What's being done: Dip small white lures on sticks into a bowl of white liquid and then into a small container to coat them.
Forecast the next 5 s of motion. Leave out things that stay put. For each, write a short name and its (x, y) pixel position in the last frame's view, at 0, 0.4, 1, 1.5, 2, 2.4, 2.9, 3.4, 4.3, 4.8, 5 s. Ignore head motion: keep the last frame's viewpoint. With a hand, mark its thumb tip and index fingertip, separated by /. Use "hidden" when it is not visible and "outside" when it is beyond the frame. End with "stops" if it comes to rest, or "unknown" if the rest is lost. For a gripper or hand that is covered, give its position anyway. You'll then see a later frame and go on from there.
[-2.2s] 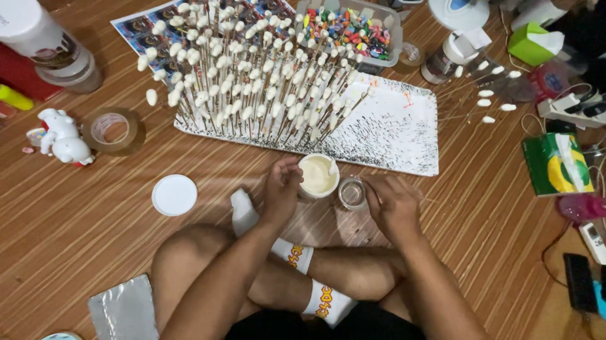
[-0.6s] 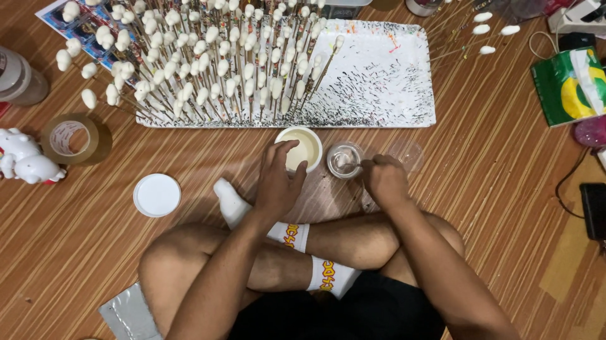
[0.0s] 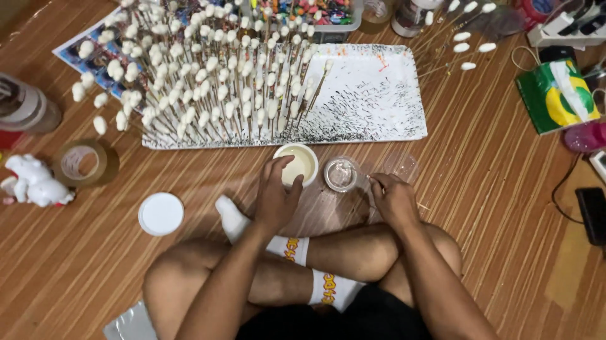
white lure on a stick: (343, 174) (343, 173) (352, 174) (471, 101) (522, 73) (510, 72) (497, 75) (479, 70) stops
white lure on a stick: hidden hidden hidden hidden hidden hidden hidden hidden (294, 115) (313, 116) (305, 151)
left hand: (301, 179)/(292, 158) (301, 177)/(292, 155) (306, 178)/(299, 156) (362, 149)/(370, 127) (371, 130)/(377, 117) (372, 129)/(378, 117) (373, 130)/(380, 119) (369, 134)/(375, 125) (298, 159)/(297, 142) (297, 156)/(286, 136) (293, 158)/(298, 142)
right hand: (373, 184)/(371, 180) (371, 186)/(370, 182) (375, 185)/(374, 180) (435, 134)/(441, 129) (479, 89)/(482, 89) (469, 89)/(474, 90) (458, 91)/(463, 91) (454, 96)/(461, 94) (299, 121)/(300, 114) (331, 144)/(330, 139) (340, 180)/(331, 171)

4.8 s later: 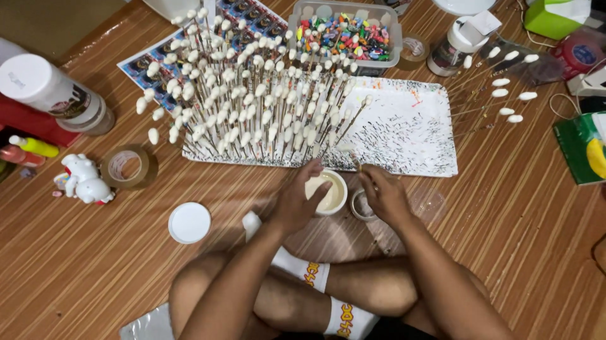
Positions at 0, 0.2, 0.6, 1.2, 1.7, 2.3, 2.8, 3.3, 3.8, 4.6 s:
white lure on a stick: (347, 148) (336, 181) (327, 188) (324, 194) (325, 196) (327, 191) (326, 192) (327, 194) (329, 188) (334, 190)
left hand: (328, 185)/(319, 165) (324, 187)/(330, 172) (319, 192)/(316, 174) (311, 188)/(312, 172) (311, 189)/(311, 173) (325, 205)/(332, 204) (350, 222)/(356, 226) (312, 191)/(317, 188) (324, 203)/(329, 199) (354, 205)/(357, 203)
right hand: (361, 176)/(361, 171) (368, 213)/(359, 203) (367, 193)/(362, 201) (341, 190)/(347, 201) (344, 191)/(350, 202) (372, 195)/(363, 197) (347, 186)/(350, 190) (346, 187)/(352, 196) (367, 186)/(361, 195) (364, 233)/(366, 224)

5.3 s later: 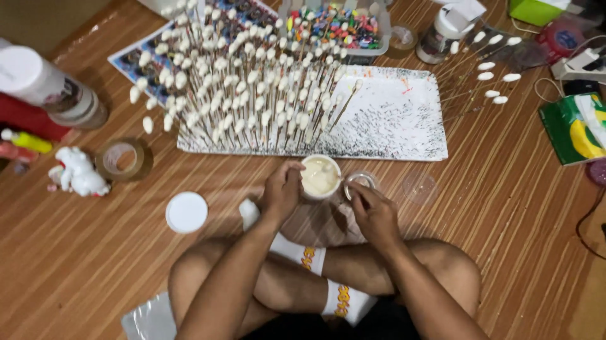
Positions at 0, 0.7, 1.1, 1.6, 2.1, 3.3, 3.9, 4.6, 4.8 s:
white lure on a stick: (327, 173) (329, 175) (328, 174) (326, 175) (324, 181) (361, 195) (360, 194) (371, 187) (364, 194)
left hand: (293, 170)/(304, 171) (297, 173)/(302, 168) (295, 172)/(299, 166) (296, 173)/(300, 168) (297, 174)/(300, 168) (301, 173)/(302, 168) stops
right hand: (353, 196)/(348, 186) (355, 201)/(348, 191) (357, 199)/(351, 189) (354, 198)/(349, 189) (356, 191)/(351, 191) (375, 210)/(378, 207) (388, 213)/(383, 204) (398, 203)/(395, 195) (394, 207)/(389, 202)

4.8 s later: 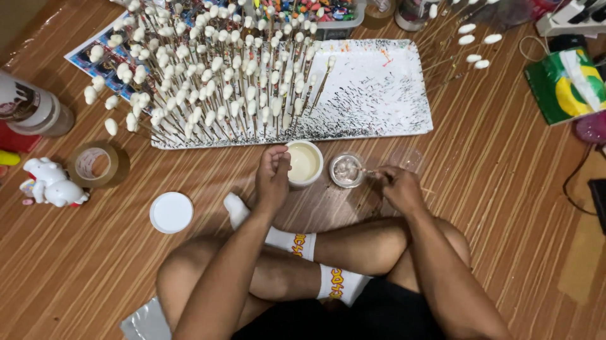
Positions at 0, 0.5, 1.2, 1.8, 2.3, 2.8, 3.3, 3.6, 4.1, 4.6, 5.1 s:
white lure on a stick: (348, 170) (350, 170) (348, 169) (436, 115) (504, 78) (503, 73) (495, 73) (492, 74) stops
left hand: (285, 157)/(285, 150) (286, 156)/(285, 148) (289, 157)/(287, 149) (315, 158)/(313, 146) (352, 147)/(354, 131) (353, 146)/(353, 130) (354, 144)/(352, 130) (352, 145)/(351, 131) (336, 147)/(341, 127) (307, 162)/(298, 138) (304, 169)/(291, 141)
right hand: (380, 181)/(375, 176) (382, 183)/(379, 178) (380, 181)/(376, 176) (418, 140)/(423, 131) (471, 91)/(477, 89) (473, 88)/(474, 85) (465, 88)/(466, 87) (463, 90)/(464, 88) (453, 94)/(462, 93) (310, 102)/(307, 89) (306, 92)/(304, 85)

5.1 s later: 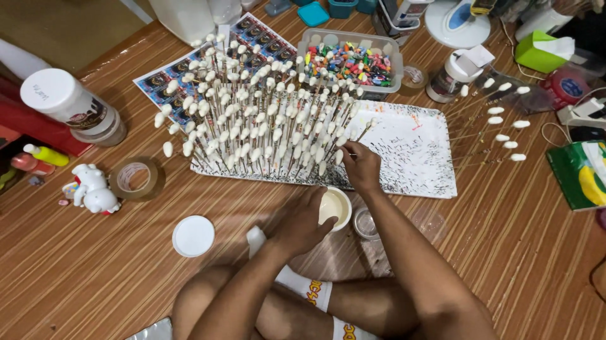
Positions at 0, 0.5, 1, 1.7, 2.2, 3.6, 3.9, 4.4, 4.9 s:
white lure on a stick: (339, 157) (339, 155) (340, 157) (335, 205) (328, 205) stops
left hand: (333, 221)/(323, 192) (333, 220)/(323, 190) (333, 220)/(323, 190) (326, 213)/(330, 200) (313, 208)/(310, 196) (311, 218)/(311, 196) (311, 218)/(311, 195) (316, 214)/(314, 204) (313, 215)/(314, 208)
right hand: (343, 149)/(341, 143) (343, 148)/(344, 144) (350, 140)/(350, 140) (371, 232)/(357, 215) (355, 204)/(355, 212) (346, 202)/(349, 212) (345, 202)/(352, 215) (353, 203)/(355, 218) (348, 203)/(348, 212)

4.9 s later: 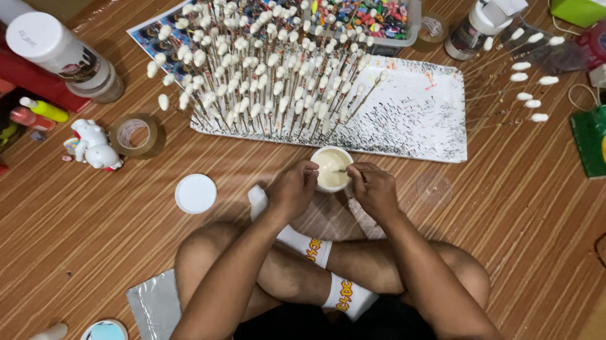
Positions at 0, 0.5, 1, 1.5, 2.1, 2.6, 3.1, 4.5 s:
white lure on a stick: (330, 172) (336, 167) (338, 168) (347, 162) (339, 169) (340, 169) (339, 168) (369, 174)
left hand: (314, 178)/(315, 171) (348, 177)/(357, 178) (354, 187)/(359, 187) (309, 168)/(317, 166) (313, 165)/(313, 157) (316, 168)/(313, 155) stops
right hand: (351, 167)/(350, 176) (374, 192)/(366, 188) (362, 200)/(360, 185) (373, 192)/(365, 180) (362, 193)/(354, 183) (362, 193)/(355, 184) (365, 193)/(364, 185) (381, 191)/(379, 182)

